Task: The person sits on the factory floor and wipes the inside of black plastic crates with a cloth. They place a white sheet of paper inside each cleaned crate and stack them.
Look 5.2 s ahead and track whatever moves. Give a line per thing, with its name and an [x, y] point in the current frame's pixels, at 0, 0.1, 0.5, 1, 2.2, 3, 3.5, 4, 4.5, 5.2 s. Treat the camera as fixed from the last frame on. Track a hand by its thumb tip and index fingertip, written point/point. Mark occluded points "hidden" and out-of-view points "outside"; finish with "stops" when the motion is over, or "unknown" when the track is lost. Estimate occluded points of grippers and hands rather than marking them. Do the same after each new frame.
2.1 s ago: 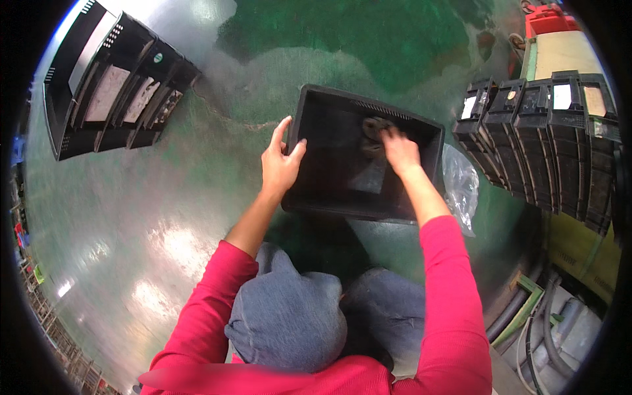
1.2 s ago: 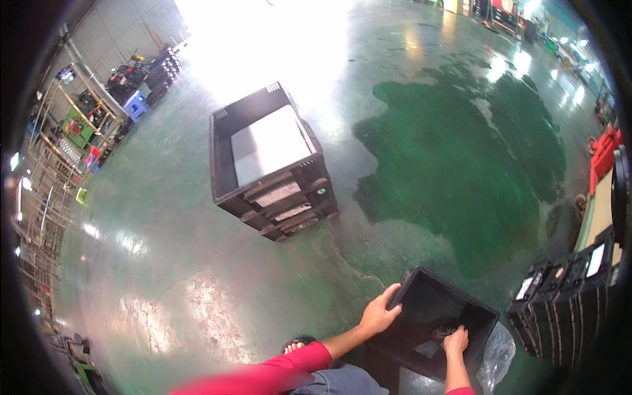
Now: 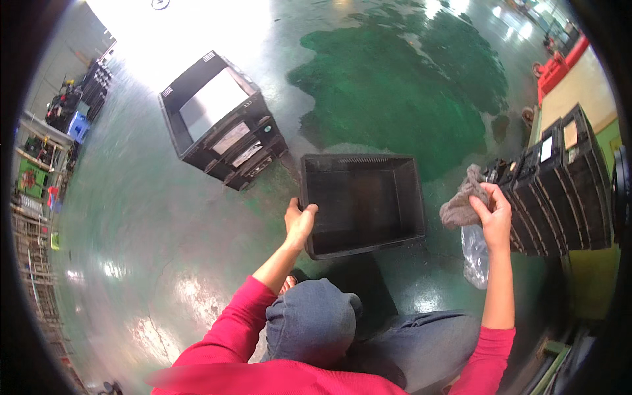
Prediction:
black plastic crate: [361, 204] [369, 202] [358, 200] [217, 63] [191, 97] stops
black plastic crate: [588, 178] [588, 178] [588, 178] [588, 178] [599, 190] [478, 198] [378, 202] [371, 209] stops
gray-brown cloth: [464, 202] [472, 198] [482, 199] [482, 194] [364, 197] [315, 212] [262, 216] [260, 242] [266, 261] [278, 250]
white printed paper sheet: hidden hidden hidden hidden hidden hidden [375, 208] [371, 214] [368, 215] [479, 238]
left hand: [313, 207]/[305, 203] [312, 203]/[308, 198] [316, 204]/[296, 198] [121, 93]/[142, 96] [354, 177]/[371, 178] [282, 196]/[301, 191] [243, 209]/[261, 206] [244, 236]/[258, 234] [248, 255]/[263, 254] [261, 243]/[274, 242]
right hand: [474, 199]/[479, 189] [483, 196]/[487, 187] [500, 197]/[505, 187] [501, 191]/[504, 184] [576, 133]/[598, 126] unknown

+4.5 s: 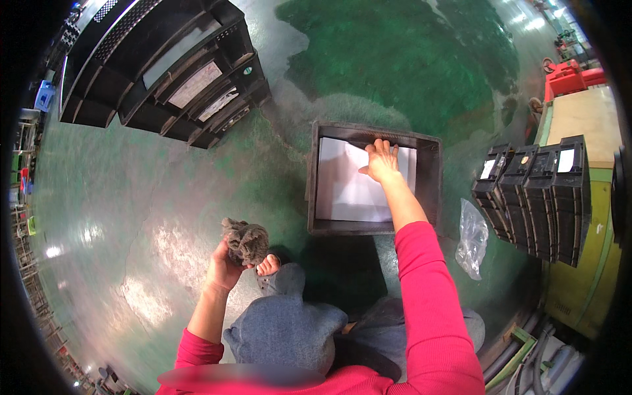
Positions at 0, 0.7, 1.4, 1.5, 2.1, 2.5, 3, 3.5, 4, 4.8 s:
black plastic crate: [133, 51] [133, 51] [133, 51] [133, 51] [133, 51] [133, 51] [133, 51] [133, 51] [138, 12] [147, 39]
gray-brown cloth: [245, 242] [259, 229] [265, 262] [270, 260] [295, 241] stops
white printed paper sheet: [363, 181] [480, 227] [469, 252] [480, 246] [478, 161] [442, 141] hidden outside outside [178, 40]
left hand: [222, 235]/[241, 231] [238, 221]/[254, 217] [256, 260]/[257, 255] [259, 263]/[257, 256] [419, 181]/[394, 170] [407, 120]/[401, 110] unknown
right hand: [362, 171]/[370, 147] [497, 228]/[501, 219] [487, 244]/[492, 245] [508, 239]/[512, 237] [490, 217]/[498, 215] [477, 221]/[496, 212] [457, 225]/[463, 206] [448, 230]/[453, 212] [446, 232]/[450, 214] [287, 113]/[228, 6]

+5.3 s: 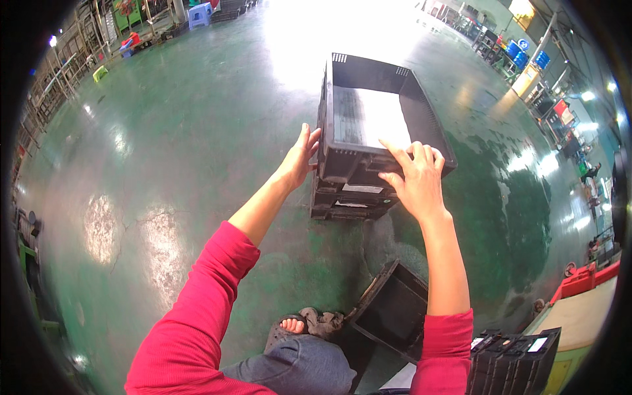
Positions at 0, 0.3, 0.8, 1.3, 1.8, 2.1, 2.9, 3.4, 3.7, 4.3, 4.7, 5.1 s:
black plastic crate: [380, 123] [377, 117] [372, 143] stops
black plastic crate: [397, 311] [397, 311] [397, 311] [405, 309] [399, 333] [410, 337] [404, 342] [469, 321] [441, 306] [414, 312] [411, 308] [412, 315]
gray-brown cloth: [323, 322] [323, 322] [323, 322] [322, 318] [323, 277] [329, 267] [362, 241] [368, 285] [375, 272] [477, 325] [402, 309] [397, 289]
white printed paper sheet: [370, 118] [366, 110] [383, 97] [383, 97] [383, 97] [383, 97] [383, 97] [383, 97] [383, 97] hidden hidden hidden
right hand: [385, 175]/[386, 141] [382, 159]/[383, 125] [444, 281]/[455, 259] [420, 350]/[424, 351] [407, 375]/[399, 368] [415, 381]/[405, 373] [422, 381]/[408, 373] [490, 359]/[477, 352] [443, 343]/[452, 342] [415, 349]/[421, 348] [429, 334]/[432, 328] [380, 298]/[388, 286]

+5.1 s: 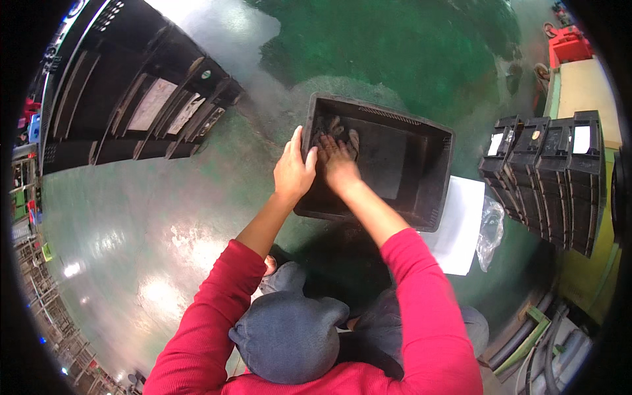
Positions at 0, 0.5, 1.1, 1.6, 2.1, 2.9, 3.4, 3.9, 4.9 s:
gray-brown cloth: [339, 138] [352, 137] [370, 143] [348, 159] [373, 191] [351, 163] [402, 159] [398, 199] [409, 152]
left hand: [315, 148]/[300, 126] [315, 152]/[303, 122] [318, 151]/[306, 122] [316, 145]/[305, 122] [316, 146]/[304, 125] [324, 143]/[313, 119] [321, 142]/[310, 121] [323, 144]/[313, 124] [314, 157]/[307, 135]
right hand: [331, 160]/[330, 141] [330, 143]/[335, 129] [338, 143]/[350, 128] [336, 190]/[330, 186] [376, 206]/[366, 198] [340, 166]/[338, 161] [419, 172]/[422, 166] [403, 226]/[405, 219] [378, 107]/[382, 105]

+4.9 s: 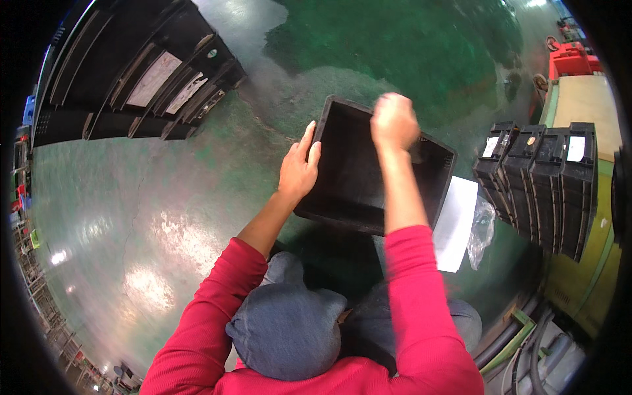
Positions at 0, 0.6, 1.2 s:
gray-brown cloth: [413, 146] [436, 140] [413, 210]
right hand: [384, 100]/[387, 99] [454, 128]/[459, 126] [406, 228]/[410, 223]

